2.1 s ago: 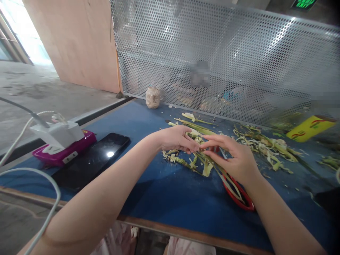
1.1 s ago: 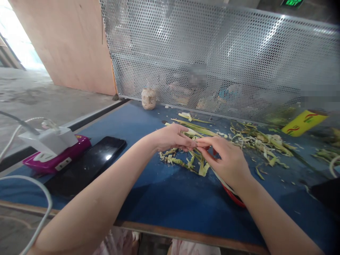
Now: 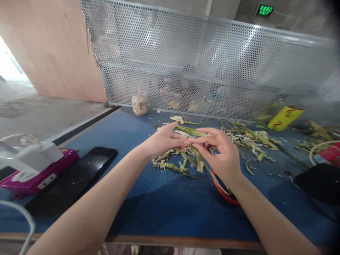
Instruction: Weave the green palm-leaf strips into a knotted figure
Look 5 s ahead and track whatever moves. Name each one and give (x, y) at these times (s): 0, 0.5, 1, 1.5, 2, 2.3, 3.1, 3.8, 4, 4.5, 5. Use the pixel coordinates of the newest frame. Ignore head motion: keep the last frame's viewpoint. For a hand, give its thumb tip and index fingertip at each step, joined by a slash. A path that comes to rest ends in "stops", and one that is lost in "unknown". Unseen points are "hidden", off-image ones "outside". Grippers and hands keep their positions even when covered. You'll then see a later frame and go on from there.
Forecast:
green palm-leaf strip weaving: (192, 146) (192, 146) (191, 145) (190, 145) (188, 144) (189, 141) (186, 143) (184, 145) stops
left hand: (191, 143)/(179, 122) (191, 145)/(179, 121) (189, 143)/(178, 120) (189, 144)/(169, 120) (188, 144)/(169, 114) (188, 143)/(176, 106) (183, 145)/(167, 109) (183, 146)/(176, 109) (181, 145)/(173, 108) (180, 145)/(171, 111) (178, 144)/(176, 113)
right hand: (196, 145)/(197, 133) (198, 146)/(195, 140) (196, 148)/(193, 137) (198, 147)/(192, 144) (195, 145)/(191, 138) (191, 145)/(190, 137) (192, 147)/(185, 143) (189, 146)/(185, 147) (189, 146)/(186, 148) (188, 147)/(186, 150) (185, 148)/(185, 147)

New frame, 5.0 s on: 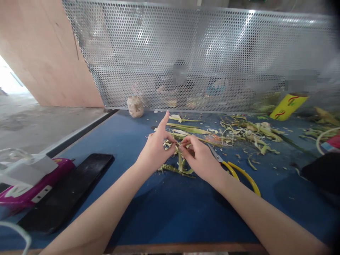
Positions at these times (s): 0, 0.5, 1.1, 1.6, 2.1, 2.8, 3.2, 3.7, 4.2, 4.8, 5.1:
left hand: (174, 145)/(168, 112) (176, 148)/(178, 119) (181, 142)/(170, 125) (176, 139)/(165, 127) (179, 153)/(176, 115) (179, 146)/(164, 111) (177, 142)/(157, 112) (176, 138)/(161, 114) (175, 139)/(172, 111) (175, 142)/(175, 121) (179, 144)/(178, 123)
right hand: (181, 148)/(182, 147) (184, 148)/(181, 151) (184, 151)/(188, 157) (183, 149)/(185, 157) (184, 148)/(188, 155) (180, 152)/(180, 149) (183, 152)/(185, 154) (179, 153)/(179, 151) (182, 150)/(183, 154) (186, 147)/(181, 150) (187, 146)/(182, 148)

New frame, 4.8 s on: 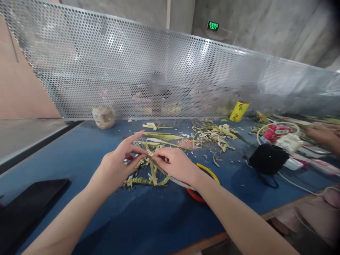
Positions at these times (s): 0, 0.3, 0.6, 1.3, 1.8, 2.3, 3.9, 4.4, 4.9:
green palm-leaf strip weaving: (149, 157) (151, 157) (150, 158) (152, 164) (152, 160) (154, 160) (149, 162) stops
left hand: (143, 155)/(142, 134) (146, 157)/(146, 135) (146, 155)/(142, 133) (152, 160)/(147, 134) (150, 159)/(145, 133) (151, 156)/(122, 130) (149, 151)/(140, 130) (147, 153)/(132, 128) (147, 151)/(132, 128)

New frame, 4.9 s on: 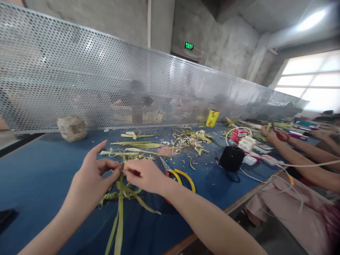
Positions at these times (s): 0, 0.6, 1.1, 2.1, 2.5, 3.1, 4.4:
green palm-leaf strip weaving: (122, 176) (128, 172) (127, 173) (130, 172) (127, 174) (124, 177) (126, 177)
left hand: (122, 164)/(106, 141) (125, 166)/(114, 146) (122, 168)/(112, 147) (121, 168)/(111, 146) (119, 167)/(114, 147) (118, 172)/(121, 150) (120, 172)/(116, 148)
right hand: (126, 176)/(131, 179) (130, 165)/(130, 167) (131, 167)/(128, 168) (132, 166)/(129, 168) (128, 169)/(129, 177) (127, 172)/(134, 182) (131, 171)/(129, 174)

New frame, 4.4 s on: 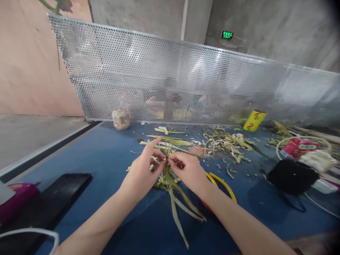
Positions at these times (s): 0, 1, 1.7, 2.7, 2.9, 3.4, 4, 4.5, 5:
green palm-leaf strip weaving: (167, 167) (169, 166) (164, 147) (170, 159) (171, 159) (169, 158) (169, 159) (175, 166) (181, 174)
left hand: (163, 161)/(161, 139) (172, 167)/(154, 136) (147, 156)/(154, 131) (164, 165)/(168, 141) (165, 165)/(169, 142) (166, 164)/(172, 143) (162, 163)/(166, 141) (167, 169)/(177, 152) (172, 175)/(178, 170)
right hand: (171, 162)/(168, 165) (171, 161)/(172, 161) (182, 147)/(180, 148) (172, 157)/(168, 161) (173, 156)/(166, 159) (170, 160)/(167, 156) (171, 162)/(172, 162) (171, 164)/(174, 165) (175, 170)/(177, 171)

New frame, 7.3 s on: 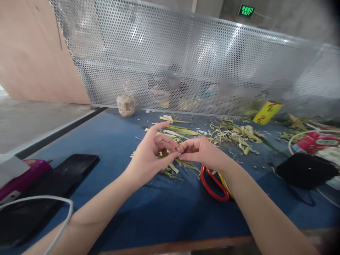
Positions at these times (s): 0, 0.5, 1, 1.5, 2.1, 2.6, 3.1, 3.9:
left hand: (179, 153)/(171, 124) (176, 150)/(166, 125) (174, 149)/(163, 125) (175, 149)/(165, 126) (177, 153)/(168, 124) (177, 155)/(170, 127) (175, 154)/(174, 137) (176, 152)/(167, 127)
right hand: (178, 159)/(179, 155) (178, 153)/(173, 142) (178, 152)/(176, 148) (178, 150)/(176, 145) (179, 150)/(177, 148) (180, 150)/(179, 148) (182, 153)/(180, 152) (181, 151)/(179, 148)

